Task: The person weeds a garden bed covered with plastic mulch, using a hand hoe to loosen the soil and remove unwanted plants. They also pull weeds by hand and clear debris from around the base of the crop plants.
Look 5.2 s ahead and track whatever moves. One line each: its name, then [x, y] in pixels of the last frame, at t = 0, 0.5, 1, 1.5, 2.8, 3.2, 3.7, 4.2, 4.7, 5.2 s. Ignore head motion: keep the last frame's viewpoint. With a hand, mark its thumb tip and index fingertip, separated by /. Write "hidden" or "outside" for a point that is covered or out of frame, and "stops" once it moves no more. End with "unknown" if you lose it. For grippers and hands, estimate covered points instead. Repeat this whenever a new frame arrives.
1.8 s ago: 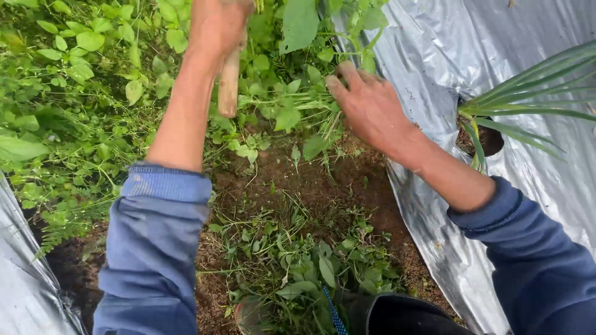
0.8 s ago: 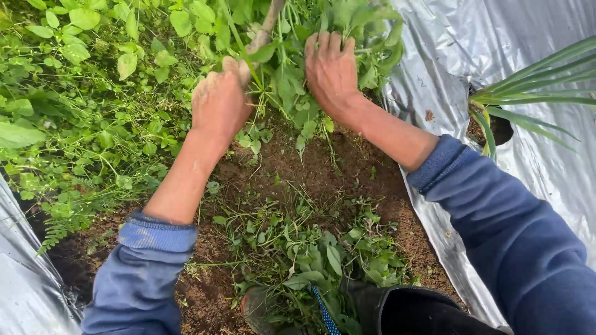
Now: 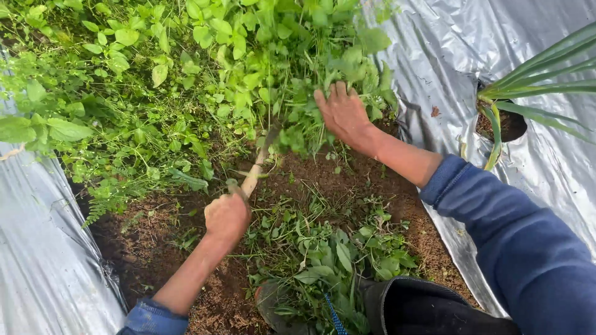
wooden-handled sickle: [260, 163] [248, 85] [294, 95] [294, 90] [294, 111] [287, 136] [203, 138] [237, 37] [256, 71] [252, 55]
left hand: [249, 210]/[237, 207] [248, 136]/[231, 126] [274, 129]/[268, 119] [281, 134]/[271, 125] [276, 151]/[269, 143] [262, 177]/[256, 165] [218, 169]/[213, 169] [241, 56]/[244, 60] [258, 96]/[258, 84] [244, 90]/[236, 70]
right hand: [320, 106]/[330, 102] [329, 174]/[321, 159] [341, 97]/[336, 70] [348, 109]/[346, 87] [350, 118]/[345, 103] [351, 93]/[359, 94] [331, 152]/[323, 152] [324, 116]/[304, 106] [322, 51]/[297, 32] [349, 43]/[333, 35]

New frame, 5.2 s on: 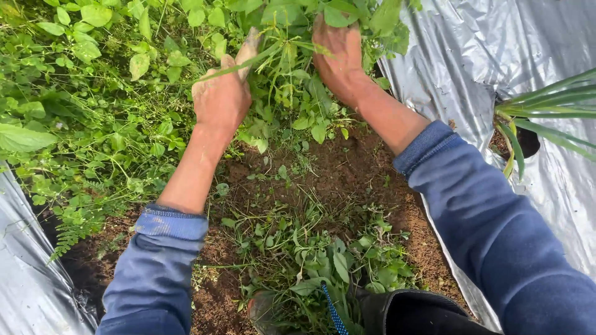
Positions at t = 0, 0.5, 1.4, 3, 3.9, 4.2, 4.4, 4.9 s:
wooden-handled sickle: [250, 45] [268, 61] [271, 70] [275, 195] [327, 170] [342, 165] [330, 142] [330, 149]
bunch of cut leafy weeds: [324, 261] [324, 261] [324, 261] [344, 264] [368, 253] stops
left hand: [241, 86]/[231, 61] [239, 112]/[254, 94] [242, 115]/[238, 91] [260, 219]/[250, 204] [327, 189]/[322, 197] [349, 180]/[345, 190] [338, 161]/[335, 170] [341, 167]/[341, 179]
right hand: [356, 34]/[338, 23] [363, 50]/[340, 28] [344, 71]/[331, 50] [366, 247]/[363, 227] [296, 102]/[292, 98] unknown

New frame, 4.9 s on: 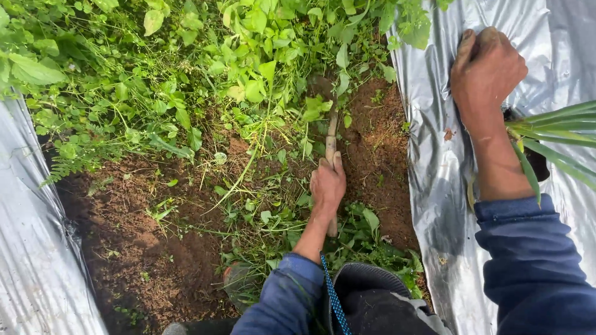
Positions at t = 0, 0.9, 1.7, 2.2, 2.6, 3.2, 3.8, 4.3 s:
wooden-handled sickle: [331, 142] [326, 126] [328, 159] [300, 120] [328, 146] [313, 158] [299, 161] [317, 87]
left hand: [338, 163]/[337, 174] [329, 140]/[329, 155] [332, 171]/[333, 185] [304, 134]/[304, 153] [330, 163]/[332, 175] [316, 168]/[318, 181] [305, 171]/[310, 188] [320, 100]/[322, 122]

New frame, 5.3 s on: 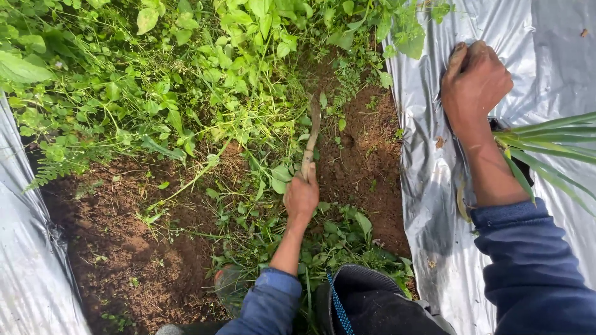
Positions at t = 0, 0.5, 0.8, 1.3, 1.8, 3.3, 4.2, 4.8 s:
wooden-handled sickle: [307, 156] [281, 94] [295, 159] [268, 153] [291, 107] [332, 136] [314, 165] [222, 176]
left hand: [312, 166]/[314, 183] [284, 109]/[285, 126] [301, 173]/[302, 183] [276, 165]/[282, 176] [294, 118]/[299, 138] [331, 154]/[335, 174] [318, 178]/[322, 192] [220, 187]/[222, 206]
right hand: [465, 48]/[466, 75] [468, 48]/[465, 74] [469, 47]/[466, 74] [467, 46]/[466, 74] [468, 47]/[465, 74] [466, 47]/[465, 72] [467, 48]/[467, 73] [293, 153]/[292, 104]

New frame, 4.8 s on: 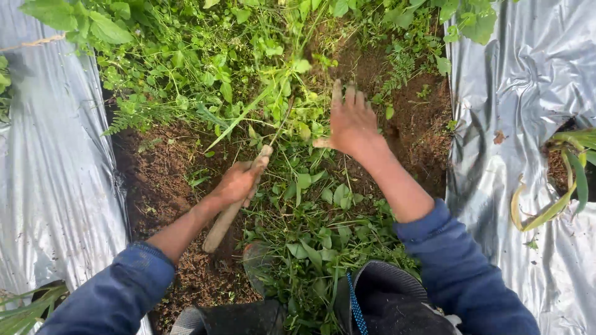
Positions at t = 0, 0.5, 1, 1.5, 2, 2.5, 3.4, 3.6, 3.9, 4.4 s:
wooden-handled sickle: [264, 154] [254, 207] [248, 138] [286, 197] [311, 152] [313, 114] [284, 127] [289, 141] [285, 147] [280, 137]
bunch of cut leafy weeds: [326, 228] [314, 227] [326, 224] [324, 222] [328, 216] [338, 214] stops
left hand: [262, 164]/[261, 183] [241, 223]/[245, 242] [245, 162]/[242, 170] [284, 206]/[277, 203] [300, 166]/[297, 168] [304, 140]/[299, 141] [287, 143]/[286, 155] [291, 154]/[291, 167] [288, 162]/[288, 168] [285, 155]/[287, 163]
right hand: [336, 137]/[341, 87] [322, 177]/[325, 181] [378, 243]/[383, 232] [336, 251]/[333, 226] [345, 191]/[351, 172] [495, 40]/[513, 58] [497, 42]/[510, 63] stops

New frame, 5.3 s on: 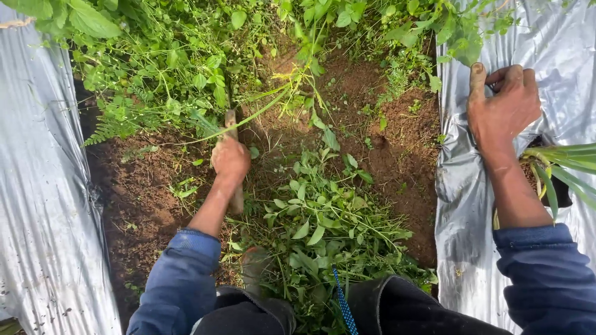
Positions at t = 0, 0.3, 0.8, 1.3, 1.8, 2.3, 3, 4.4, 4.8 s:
wooden-handled sickle: [230, 121] [295, 185] [263, 135] [263, 107] [277, 152] [287, 125] [277, 150] [249, 133] [289, 196]
left hand: [235, 152]/[241, 155] [286, 190]/[292, 186] [253, 168]/[254, 156] [255, 131]/[253, 111] [270, 173]/[271, 171] [285, 142]/[276, 159] [276, 165]/[273, 180] [244, 154]/[242, 141] [275, 206]/[283, 198]

